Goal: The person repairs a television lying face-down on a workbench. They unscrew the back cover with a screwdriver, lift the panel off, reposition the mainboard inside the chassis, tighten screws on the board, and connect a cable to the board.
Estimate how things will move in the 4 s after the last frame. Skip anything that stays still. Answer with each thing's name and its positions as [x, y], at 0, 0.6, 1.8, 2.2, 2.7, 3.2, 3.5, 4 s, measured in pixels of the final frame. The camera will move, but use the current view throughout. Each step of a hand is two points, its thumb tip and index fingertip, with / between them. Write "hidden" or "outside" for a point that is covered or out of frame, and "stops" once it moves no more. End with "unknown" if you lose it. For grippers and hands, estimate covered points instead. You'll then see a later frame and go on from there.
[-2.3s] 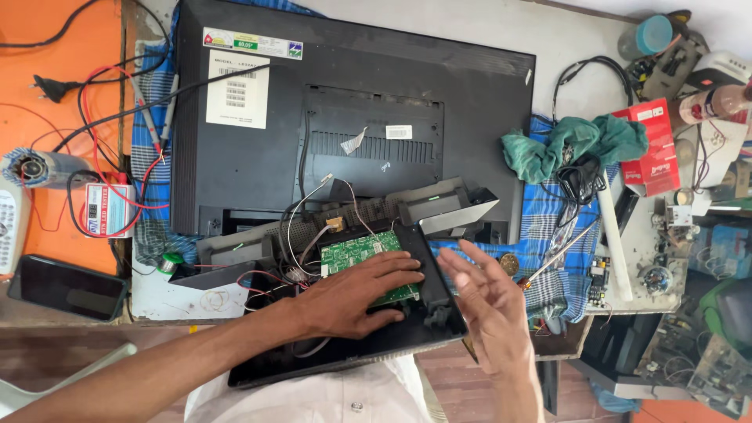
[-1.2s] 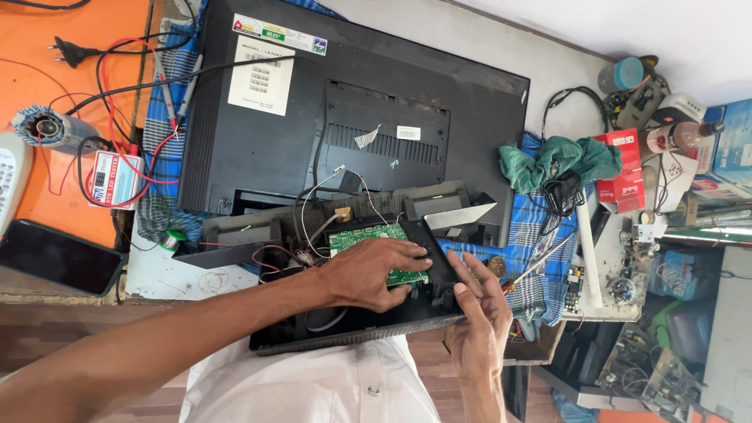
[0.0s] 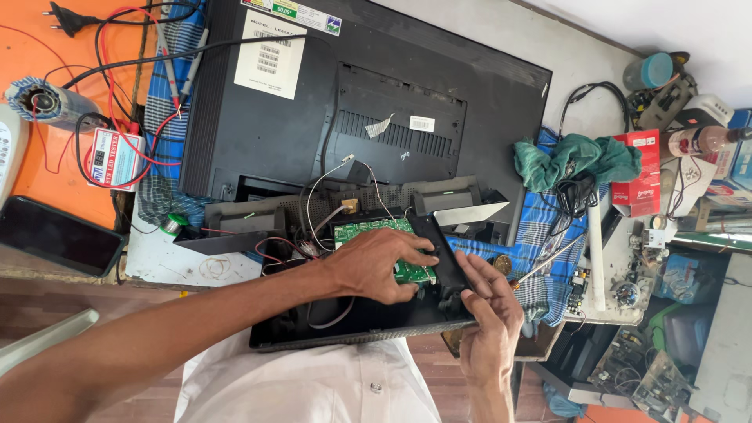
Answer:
black plastic TV back cover with stand: [358, 286] [343, 291] [330, 297] [330, 302] [336, 300] stops
green mainboard: [382, 253] [367, 258] [355, 268] [353, 273] [357, 269] stops
left hand: [409, 292]/[432, 264] [396, 294]/[414, 270] [305, 321]/[296, 291] [316, 328]/[303, 305] [319, 328]/[337, 288] [359, 324]/[385, 286] [374, 314]/[397, 278] [402, 305]/[396, 256]
right hand: [470, 298]/[473, 260] [449, 303]/[452, 264] [403, 302]/[403, 284] [402, 306]/[403, 292] [418, 315]/[409, 292] [414, 315]/[400, 289] [417, 313]/[405, 283] [439, 284]/[434, 268]

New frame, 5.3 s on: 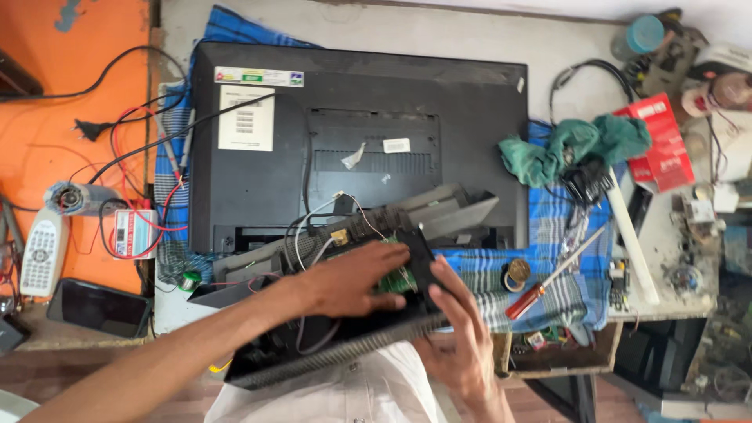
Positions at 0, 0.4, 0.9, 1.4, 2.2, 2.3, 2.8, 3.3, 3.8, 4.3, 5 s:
black plastic TV back cover with stand: [335, 305] [342, 272] [363, 274] [296, 254] [283, 223] [284, 221] [283, 212] [285, 207] stops
left hand: [400, 306]/[404, 255] [427, 175]/[422, 224] [458, 225]/[441, 226] [397, 211]/[389, 211] [363, 165]/[370, 180] [363, 163]/[370, 177] [369, 158]/[374, 173] [371, 153]/[374, 168] [375, 152]/[376, 167] [378, 153]/[380, 171] [383, 159]/[384, 175]
right hand: [406, 323]/[434, 284] [401, 277]/[473, 208] [409, 267]/[484, 244] [444, 273]/[475, 277] [448, 287]/[455, 281] [448, 291]/[456, 282] [446, 268]/[448, 267] [391, 195]/[396, 186] [394, 192]/[413, 185] [394, 192]/[396, 189] [394, 186]/[391, 193]

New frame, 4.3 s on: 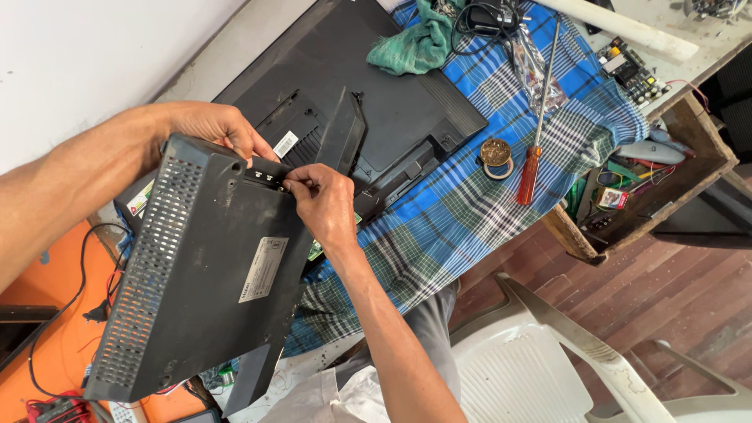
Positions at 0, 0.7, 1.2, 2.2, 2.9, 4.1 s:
long screwdriver with red-orange handle: [541, 121] [541, 121] [541, 121] [541, 121] [539, 127] [424, 244]
right hand: [289, 181]/[290, 176] [288, 175]/[298, 183] [291, 178]/[296, 180] [291, 178]/[296, 180] [525, 167]/[548, 156] [528, 283]/[531, 281]

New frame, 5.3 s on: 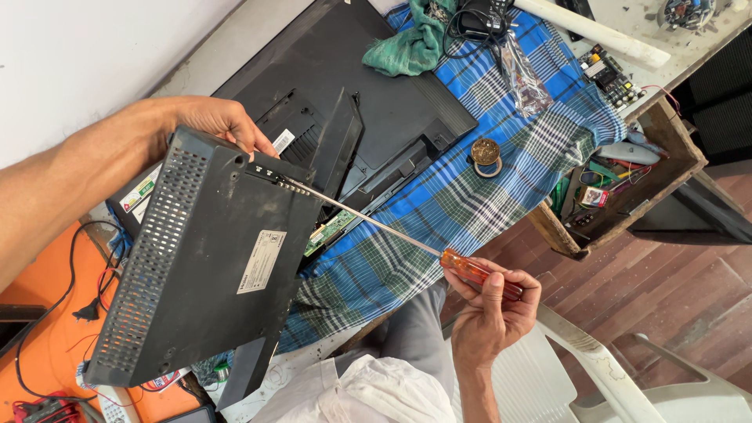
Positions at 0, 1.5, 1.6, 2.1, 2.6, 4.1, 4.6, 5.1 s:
right hand: [501, 275]/[507, 274] [496, 279]/[505, 279] [493, 281]/[503, 280] [497, 278]/[496, 266] [494, 271]/[493, 258] [483, 289]/[485, 271] [480, 289]/[482, 271] [475, 289]/[477, 270]

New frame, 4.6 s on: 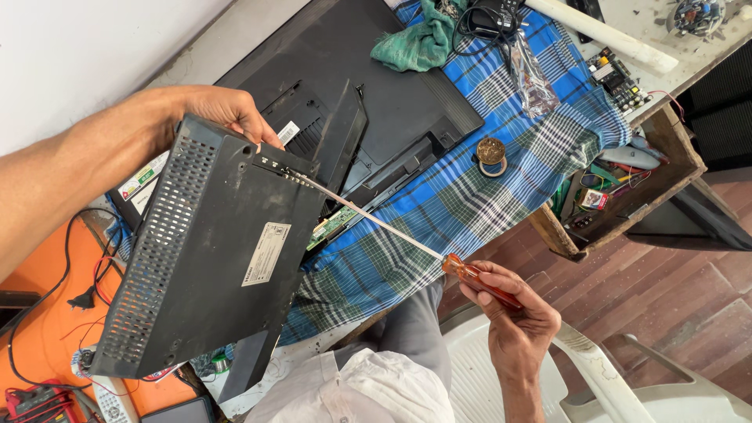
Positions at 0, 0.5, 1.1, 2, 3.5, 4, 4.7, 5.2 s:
black plastic TV back cover with stand: [214, 250] [214, 250] [214, 252] [217, 254] [233, 269] [259, 269] [282, 288] [290, 292]
long screwdriver with red-orange handle: [411, 241] [410, 242] [417, 241] [415, 254] [584, 108] [552, 79] stops
left hand: [255, 148]/[280, 162] [256, 150]/[281, 162] [256, 154]/[278, 167] [269, 150]/[289, 167] [287, 163]/[285, 163] [325, 156]/[317, 156] [226, 338]/[211, 303] [285, 392]/[242, 352]
right hand: [480, 291]/[483, 273] [476, 291]/[478, 273] [488, 284]/[491, 262] [467, 288]/[447, 265] [581, 136]/[603, 117] [383, 193]/[387, 103] [340, 260]/[325, 195] [358, 273]/[360, 206]

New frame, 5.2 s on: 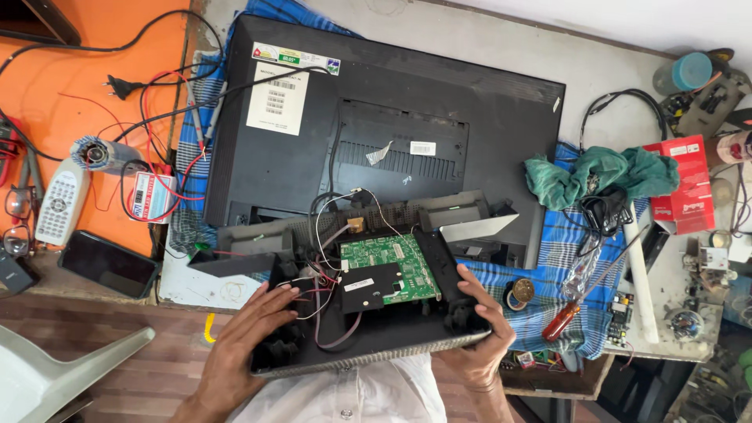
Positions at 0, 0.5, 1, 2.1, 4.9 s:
black plastic TV back cover with stand: [364, 300] [372, 294] [371, 300] [374, 277] hidden
green mainboard: [385, 273] [392, 270] [391, 273] [389, 249] hidden
left hand: [295, 362]/[295, 311] [287, 336]/[302, 292] [277, 345]/[306, 305] [340, 343]/[370, 279] unknown
right hand: [418, 328]/[480, 305] [443, 334]/[480, 325] [448, 328]/[461, 296] [448, 337]/[427, 273] [633, 258]/[643, 258]

